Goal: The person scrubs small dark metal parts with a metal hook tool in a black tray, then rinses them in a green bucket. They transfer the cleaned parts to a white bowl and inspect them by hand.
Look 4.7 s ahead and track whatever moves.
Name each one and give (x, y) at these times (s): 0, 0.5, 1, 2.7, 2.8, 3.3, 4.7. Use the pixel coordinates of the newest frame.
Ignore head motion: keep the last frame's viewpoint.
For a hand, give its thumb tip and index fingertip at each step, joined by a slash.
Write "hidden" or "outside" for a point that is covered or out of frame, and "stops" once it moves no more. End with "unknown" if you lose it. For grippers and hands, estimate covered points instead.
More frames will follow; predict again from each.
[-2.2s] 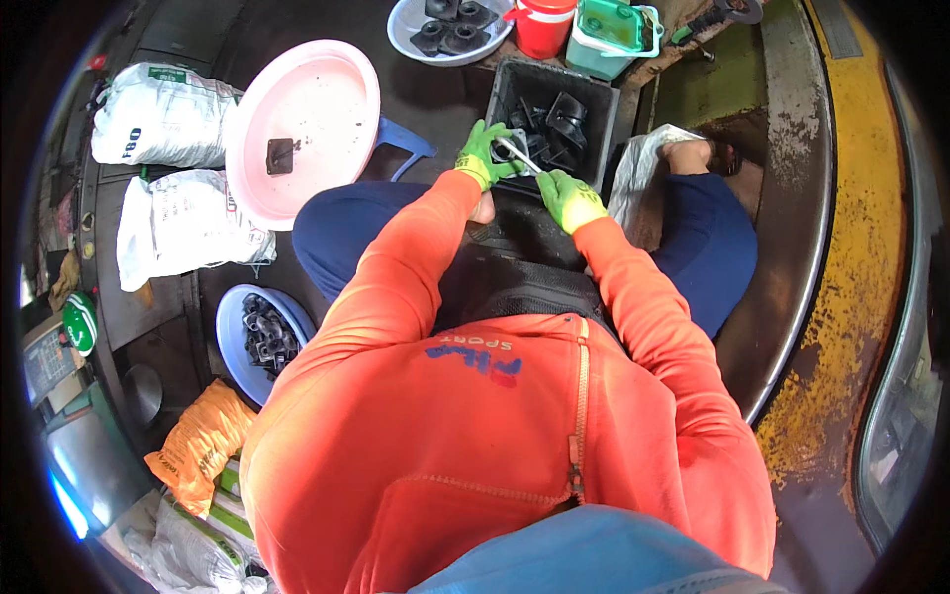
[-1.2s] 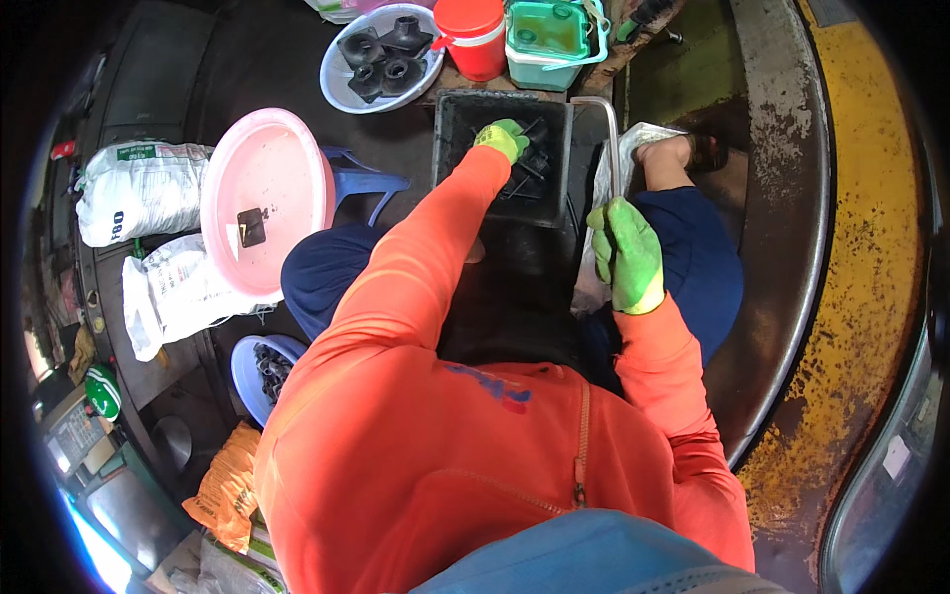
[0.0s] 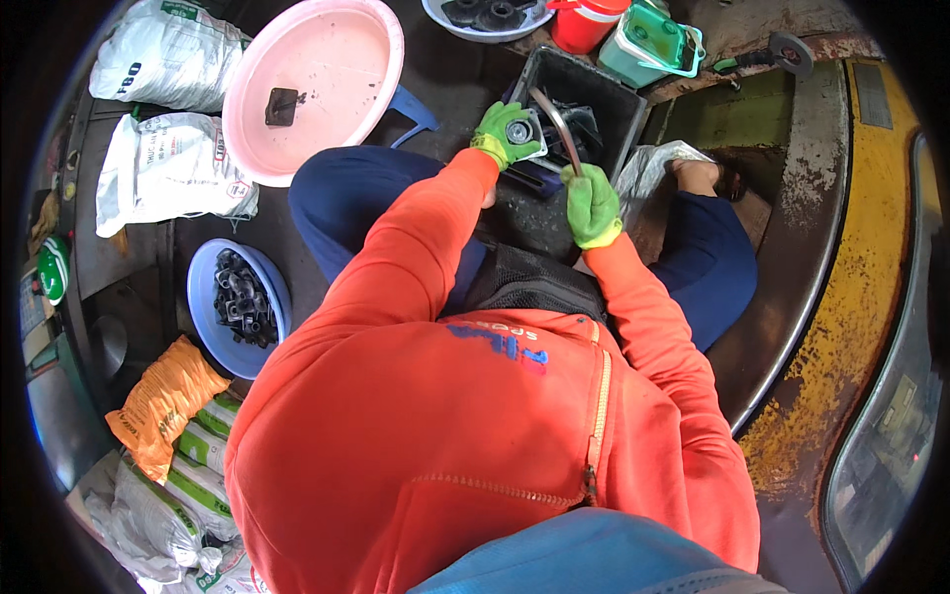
bent metal hook tool: (564, 134) (544, 144) (541, 156) (586, 148) (581, 154) (541, 174) (495, 163)
black square flanged part: (522, 134) (520, 136) (524, 137) (492, 11) stops
left hand: (531, 151)/(526, 117) (535, 153)/(530, 118) (534, 157)/(530, 121) (594, 103)/(614, 127) (586, 109)/(606, 129) (536, 113)/(547, 122) (498, 111)/(499, 125)
right hand: (575, 176)/(564, 172) (556, 179)/(560, 185) (556, 182)/(559, 190) (613, 189)/(616, 169) (616, 201)/(619, 178) (782, 575)/(800, 569) unknown

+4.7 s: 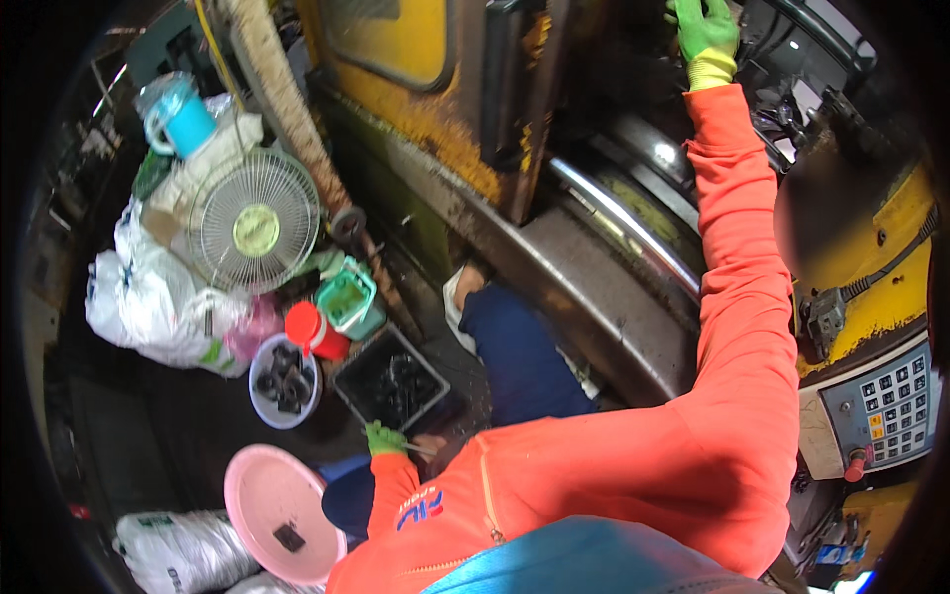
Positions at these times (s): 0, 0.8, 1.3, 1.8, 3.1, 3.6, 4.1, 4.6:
bent metal hook tool: (404, 444) (386, 424) (423, 374) (319, 423) (378, 427) (408, 442) (402, 448) (405, 451)
black square flanged part: hidden hidden (644, 18) (305, 345) (309, 526) stops
yellow sliding machine door with window: (389, 30) (389, 30) (389, 30) (361, 25) (462, 78) (555, 114) (552, 147) (552, 147)
left hand: (369, 423)/(378, 429) (348, 392)/(363, 395) (397, 315)/(424, 305) (294, 391)/(302, 382) (342, 411)/(350, 409) (384, 420)/(387, 418) (383, 424)/(384, 431) (383, 429)/(388, 430)
right hand: outside (768, 81)/(763, 84) (684, 60)/(675, 43) (392, 214)/(370, 182) (586, 174)/(620, 145) (699, 179)/(714, 165) (708, 199)/(706, 188) (702, 195)/(701, 187)

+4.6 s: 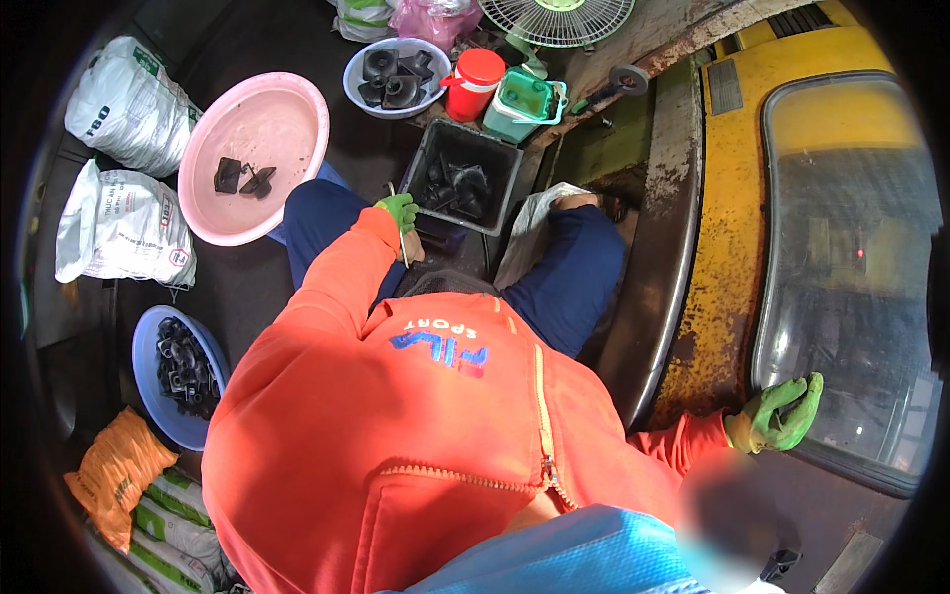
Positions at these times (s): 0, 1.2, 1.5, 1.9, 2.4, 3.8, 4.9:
bent metal hook tool: (399, 227) (398, 228) (396, 227) (396, 227) (428, 176) (479, 114) hidden
left hand: (410, 194)/(411, 200) (412, 195)/(413, 201) (409, 196)/(407, 202) (405, 191)/(407, 200) (426, 121)/(430, 139) (498, 121)/(494, 114) (507, 109)/(497, 122)
right hand: (810, 382)/(818, 378) (808, 385)/(816, 378) (804, 384)/(815, 375) (803, 383)/(815, 376) (805, 389)/(816, 381) (502, 96)/(516, 78) (515, 151)/(512, 155)

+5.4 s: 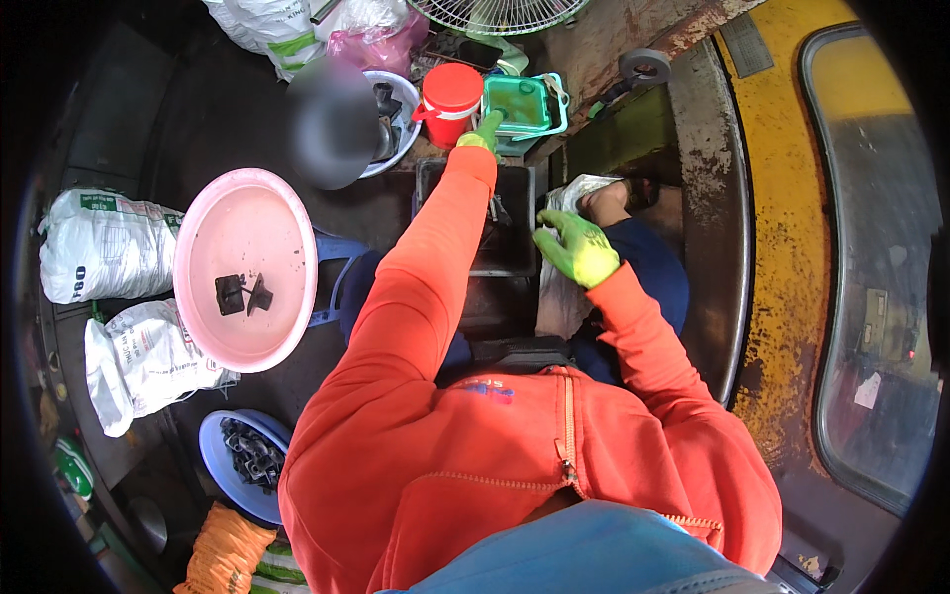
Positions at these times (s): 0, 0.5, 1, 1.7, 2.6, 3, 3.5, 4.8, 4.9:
bent metal hook tool: hidden hidden (465, 123) (484, 112) (535, 74) (531, 74) (536, 72) (470, 99) (474, 106)
left hand: (499, 119)/(495, 124) (498, 116)/(483, 132) (489, 120)/(476, 137) (501, 122)/(487, 125) (550, 96)/(532, 93) (544, 97)/(533, 96) (550, 97)/(534, 91) (474, 123)/(466, 119) (480, 123)/(474, 124)
right hand: (543, 233)/(546, 223) (544, 252)/(547, 242) (521, 253)/(527, 242) (517, 261)/(522, 246) (512, 111)/(518, 117) (482, 132)/(495, 115) (506, 114)/(523, 114) (495, 127)/(503, 93) (501, 121)/(508, 91)

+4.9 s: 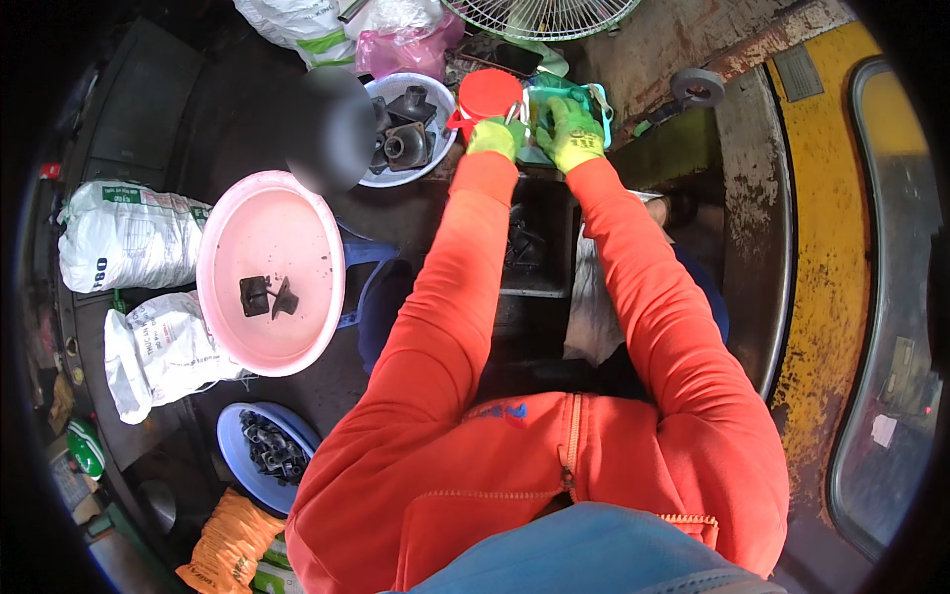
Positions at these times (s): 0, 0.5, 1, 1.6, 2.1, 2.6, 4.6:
bent metal hook tool: (512, 114) (531, 126) (497, 127) (460, 264) (469, 251) (549, 257) (498, 266)
black square flanged part: hidden hidden hidden hidden hidden (516, 242) (469, 263)
left hand: (518, 134)/(512, 133) (543, 129)/(532, 135) (504, 123)/(506, 131) (469, 218)/(478, 205) (449, 196)/(471, 194) (528, 271)/(520, 248) (467, 303)/(472, 297)
right hand: (541, 133)/(549, 101) (551, 132)/(558, 99) (535, 154)/(536, 121) (545, 144)/(539, 114) (558, 138)/(565, 103) (556, 298)/(544, 290) (517, 298)/(511, 306)

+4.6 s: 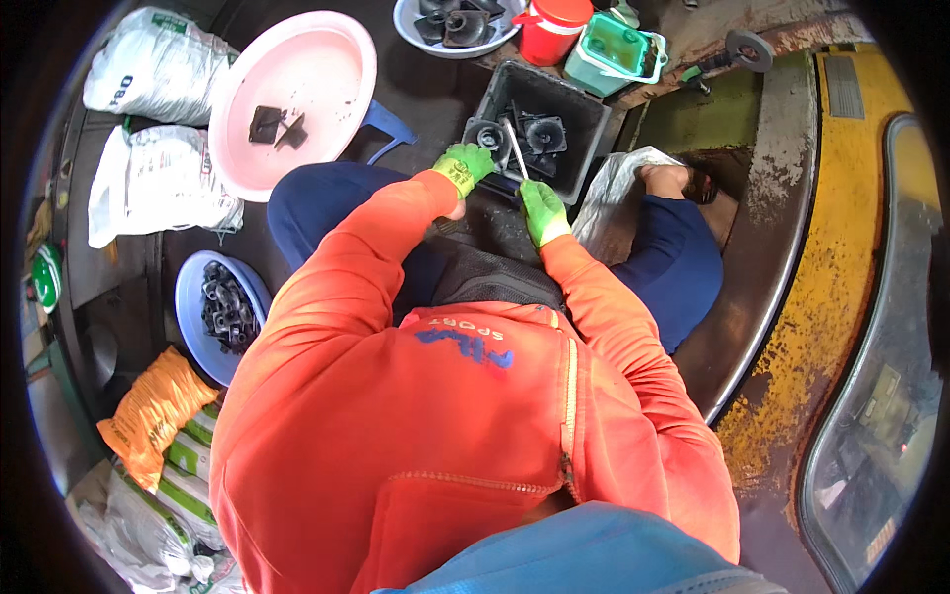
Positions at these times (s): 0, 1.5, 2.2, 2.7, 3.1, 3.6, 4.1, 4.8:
bent metal hook tool: (515, 148) (505, 158) (505, 162) (563, 123) (498, 135) (512, 151) (527, 151) (534, 146)
black square flanged part: (487, 141) (494, 135) (494, 135) outside outside stops
left hand: (471, 178)/(478, 174) (497, 156)/(490, 120) (496, 156)/(489, 120) (492, 36)/(450, 17) (489, 78)/(497, 78) (504, 70)/(512, 74) (527, 74)/(531, 75) (537, 73)/(539, 76)
right hand: (523, 183)/(514, 192) (521, 185)/(529, 193) (518, 188)/(524, 193) (556, 161)/(549, 168) (513, 145)/(512, 139) (605, 74)/(598, 40) (592, 67)/(600, 37) (596, 60)/(599, 42)

